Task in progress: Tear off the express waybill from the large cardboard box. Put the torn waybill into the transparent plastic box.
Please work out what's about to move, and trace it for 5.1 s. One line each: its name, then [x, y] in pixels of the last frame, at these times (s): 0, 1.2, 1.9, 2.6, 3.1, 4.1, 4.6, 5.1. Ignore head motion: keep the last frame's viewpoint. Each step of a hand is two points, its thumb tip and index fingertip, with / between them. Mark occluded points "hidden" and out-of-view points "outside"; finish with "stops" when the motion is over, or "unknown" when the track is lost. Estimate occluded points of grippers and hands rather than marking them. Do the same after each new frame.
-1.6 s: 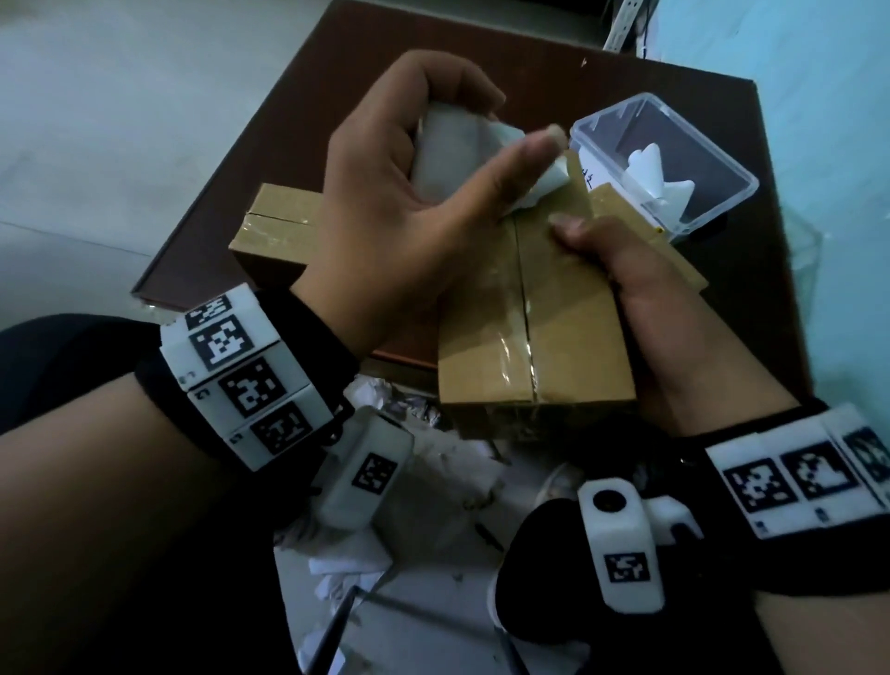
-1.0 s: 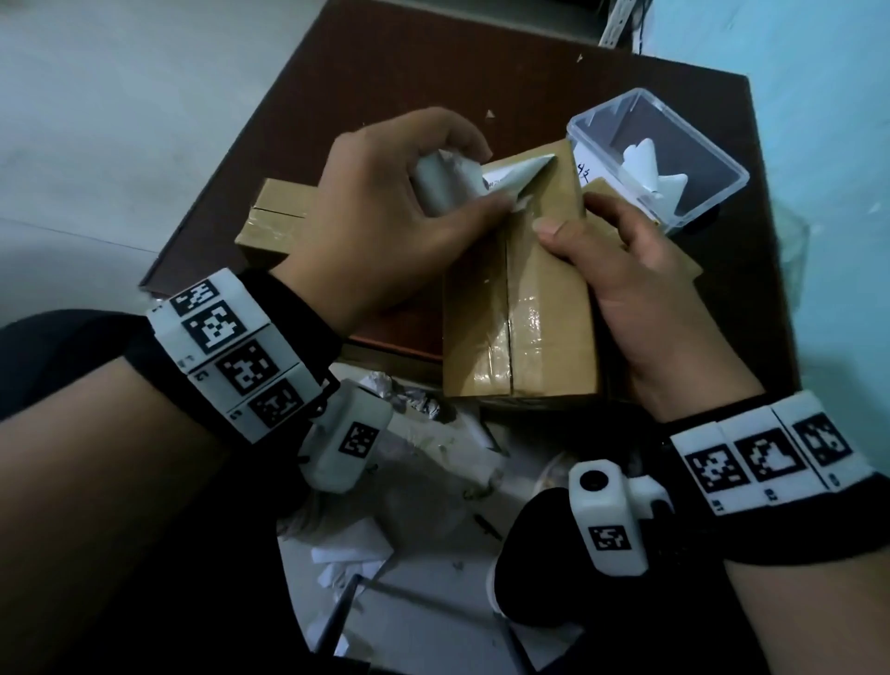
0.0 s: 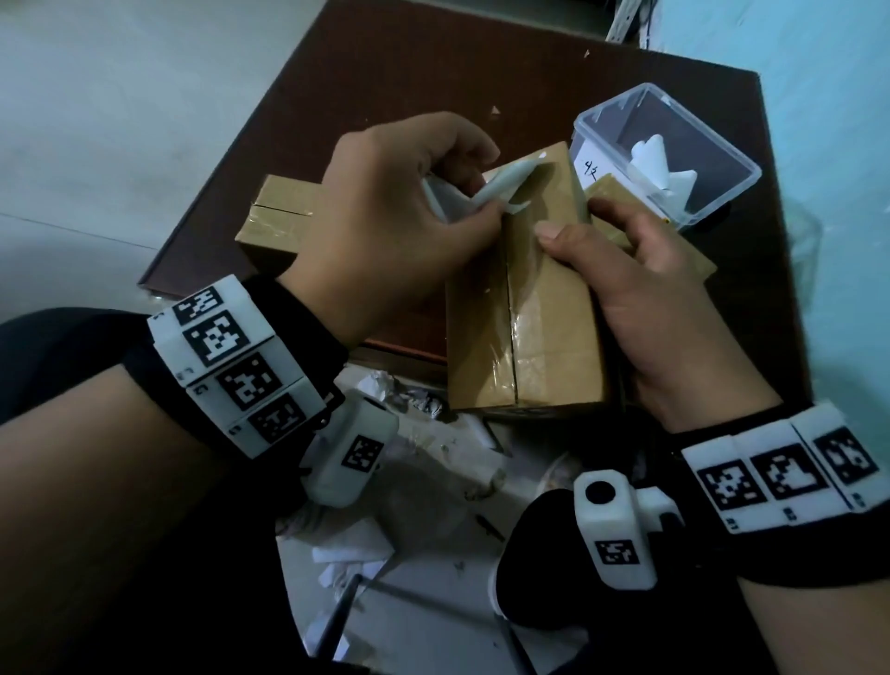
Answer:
large cardboard box: [521, 283] [542, 281] [561, 276] [584, 253] [466, 235] [540, 114] stops
white paper waybill: [480, 192] [487, 185] [477, 169] [371, 69] [388, 10] [686, 95] [788, 134] [798, 110]
left hand: [503, 195]/[489, 156] [478, 178]/[465, 147] [463, 161]/[466, 153] [356, 67]/[356, 99] [383, 51]/[343, 101] [492, 166]/[506, 164] [561, 181]/[562, 184] [579, 170]/[579, 179]
right hand: [539, 223]/[578, 192] [557, 222]/[587, 203] [575, 214]/[556, 239] [622, 188]/[579, 197] [510, 172]/[505, 196] [670, 165]/[698, 141] [773, 189]/[787, 157] [732, 195]/[753, 162]

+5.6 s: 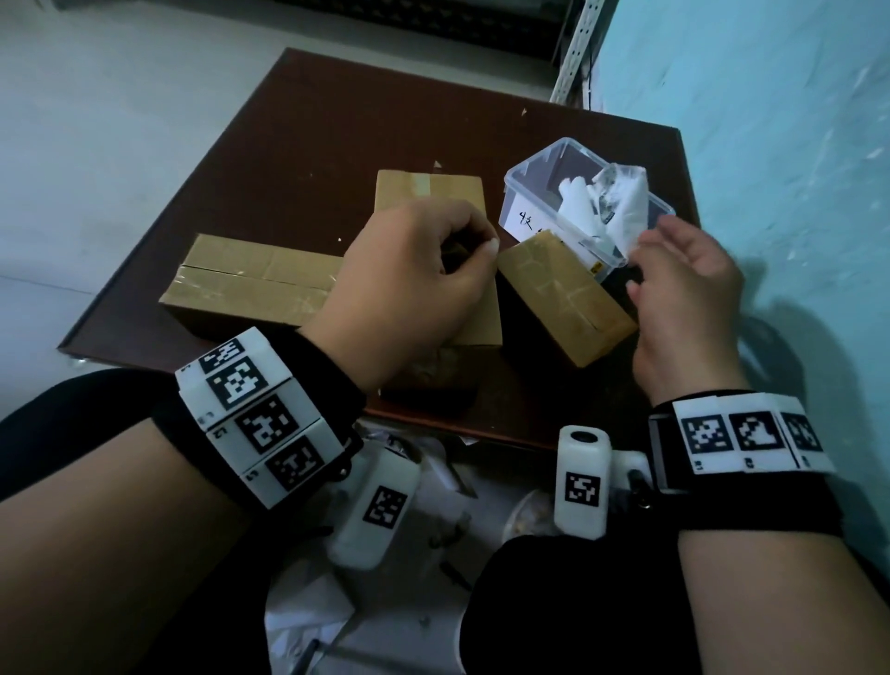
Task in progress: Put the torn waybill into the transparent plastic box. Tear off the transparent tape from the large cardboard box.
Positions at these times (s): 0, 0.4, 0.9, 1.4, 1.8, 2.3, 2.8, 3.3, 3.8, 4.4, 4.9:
large cardboard box: [438, 192] [438, 192] [438, 192] [438, 192] [438, 192] [432, 280] [465, 213] [494, 220] [409, 236] [421, 267] [412, 281]
white paper waybill: [623, 203] [596, 230] [598, 217] [585, 223] stops
left hand: [487, 236]/[491, 244] [467, 218]/[476, 226] [464, 227]/[470, 236] [426, 234]/[422, 210] [379, 189]/[358, 261] [412, 238]/[365, 228] [416, 199]/[393, 257] [397, 182]/[426, 167] [418, 109]/[378, 165] [376, 114]/[370, 213] [381, 150]/[351, 252]
right hand: [642, 244]/[662, 210] [619, 245]/[635, 212] [624, 231]/[654, 197] [520, 220]/[534, 192] [470, 218]/[514, 238] [459, 229]/[491, 207] [425, 185]/[498, 180] [483, 146]/[526, 154] [403, 181]/[477, 124] [421, 174]/[491, 153] [446, 202]/[436, 213]

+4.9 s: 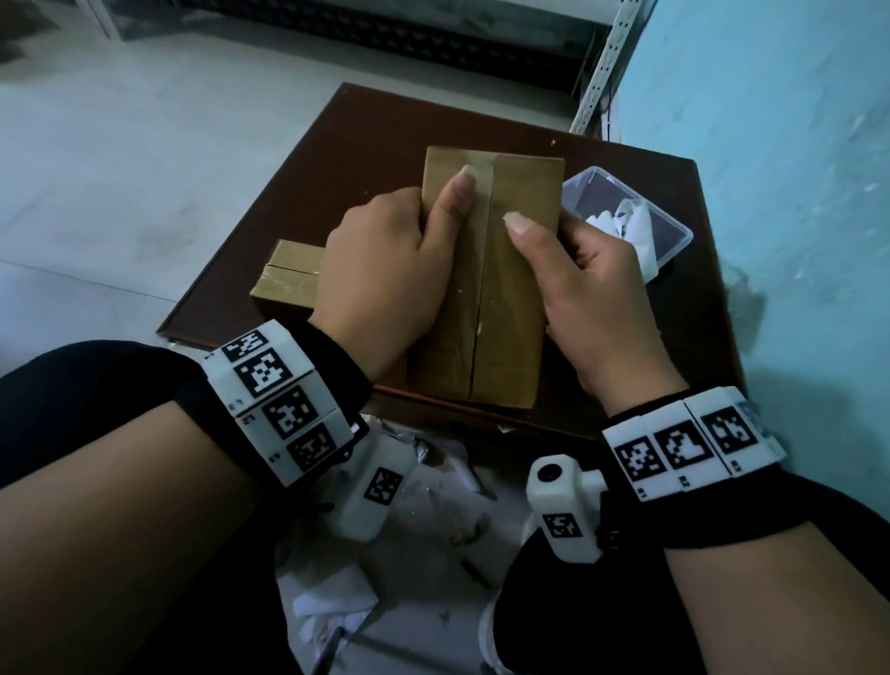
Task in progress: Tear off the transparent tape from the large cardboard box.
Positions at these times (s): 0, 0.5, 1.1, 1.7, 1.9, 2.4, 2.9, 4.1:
large cardboard box: [485, 276] [490, 283] [504, 288] [484, 293] [494, 304] [498, 299] [489, 303] [507, 290]
left hand: [468, 173]/[435, 252] [481, 180]/[446, 256] [491, 195]/[460, 268] [479, 195]/[426, 278] [490, 211]/[424, 287] [491, 209]/[419, 291] [484, 212]/[418, 295] [506, 202]/[482, 242]
right hand: [514, 215]/[502, 224] [520, 211]/[510, 242] [528, 210]/[527, 273] [518, 228]/[524, 297] [523, 225]/[541, 313] [526, 223]/[534, 295] [517, 238]/[523, 290] [538, 216]/[534, 255]

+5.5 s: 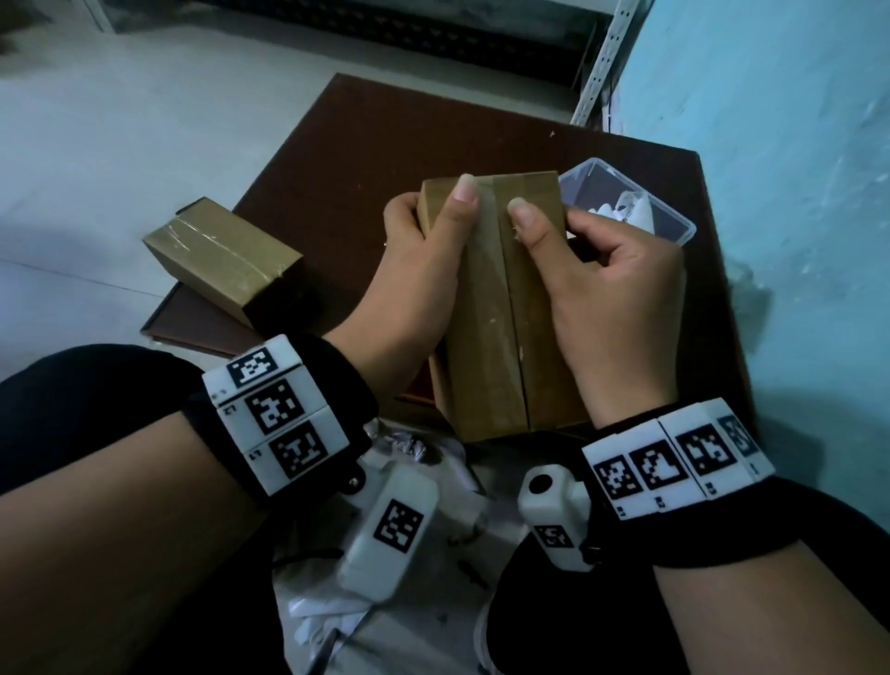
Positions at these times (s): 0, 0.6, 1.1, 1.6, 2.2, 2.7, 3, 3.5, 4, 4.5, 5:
large cardboard box: [503, 306] [508, 325] [508, 335] [502, 323] [496, 308] [499, 309] [490, 306] [485, 314] [495, 335] [508, 330] [501, 330]
left hand: [467, 178]/[440, 194] [468, 202]/[442, 217] [474, 213]/[450, 231] [464, 201]/[443, 224] [459, 192]/[439, 214] [466, 193]/[442, 207] [454, 182]/[437, 201] [451, 189]/[430, 211] [473, 209]/[454, 233] [501, 267]/[514, 262] [508, 250]/[509, 245]
right hand: [539, 203]/[537, 200] [527, 221]/[541, 271] [516, 228]/[546, 283] [513, 231]/[536, 280] [517, 247]/[522, 238] [525, 233]/[528, 229] [526, 240]/[528, 228] [504, 239]/[517, 235] [534, 217]/[549, 297] [571, 220]/[550, 267] [522, 238]/[527, 228]

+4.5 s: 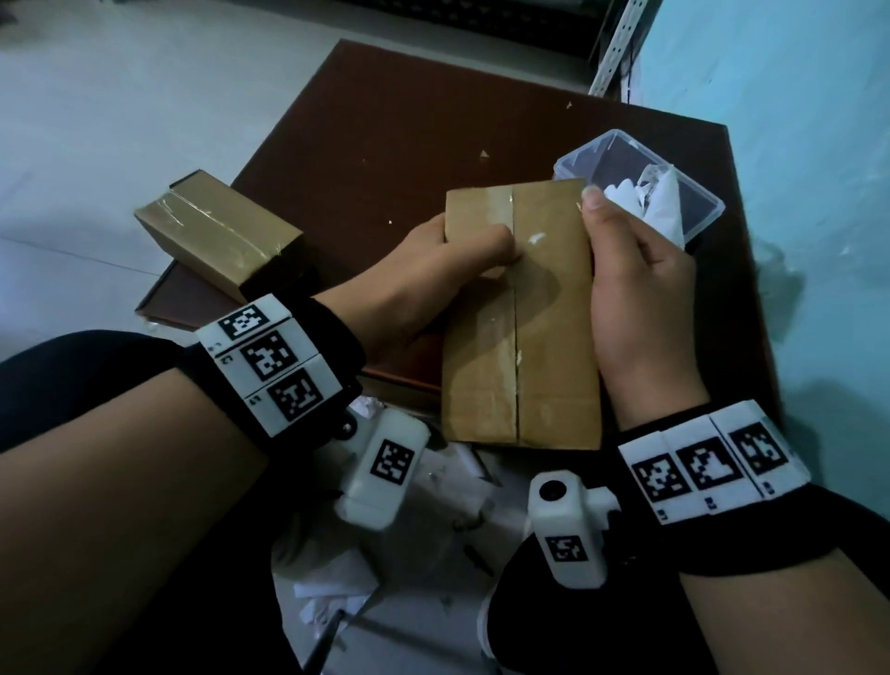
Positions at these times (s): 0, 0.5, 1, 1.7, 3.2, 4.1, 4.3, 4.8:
large cardboard box: [520, 313] [512, 314] [516, 316] [489, 315] [504, 320] stops
left hand: [513, 244]/[528, 239] [521, 226]/[522, 221] [517, 199]/[497, 211] [483, 206]/[455, 208] [492, 207]/[457, 206] stops
right hand: [593, 191]/[567, 245] [538, 211]/[543, 201] [531, 228]/[526, 209] [514, 256]/[529, 207] [538, 242]/[553, 209] [527, 238]/[556, 196] [529, 235]/[552, 200] [522, 228]/[561, 193]

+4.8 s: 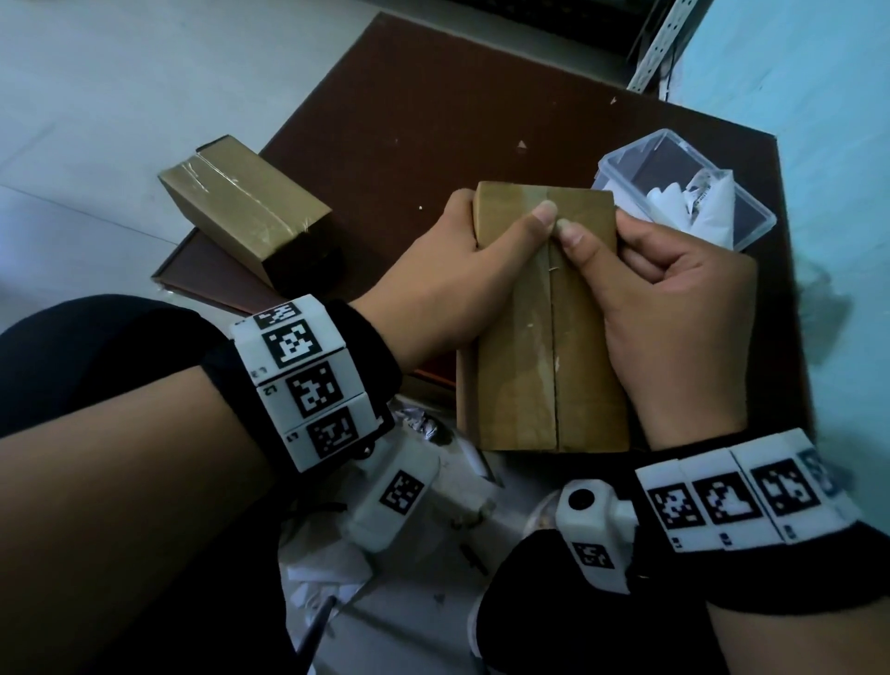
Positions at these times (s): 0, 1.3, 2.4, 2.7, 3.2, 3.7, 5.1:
large cardboard box: [545, 317] [546, 314] [555, 322] [547, 313] [543, 313] [547, 313] [512, 246]
left hand: [549, 202]/[504, 195] [548, 196]/[501, 194] [562, 206]/[507, 205] [558, 195]/[502, 200] [562, 196]/[506, 207] [562, 196]/[507, 202] [494, 127]/[448, 169]
right hand: [577, 225]/[619, 191] [598, 231]/[622, 200] [624, 208]/[598, 240] [580, 222]/[619, 191] [589, 219]/[617, 195] [596, 213]/[622, 191] [530, 253]/[579, 188]

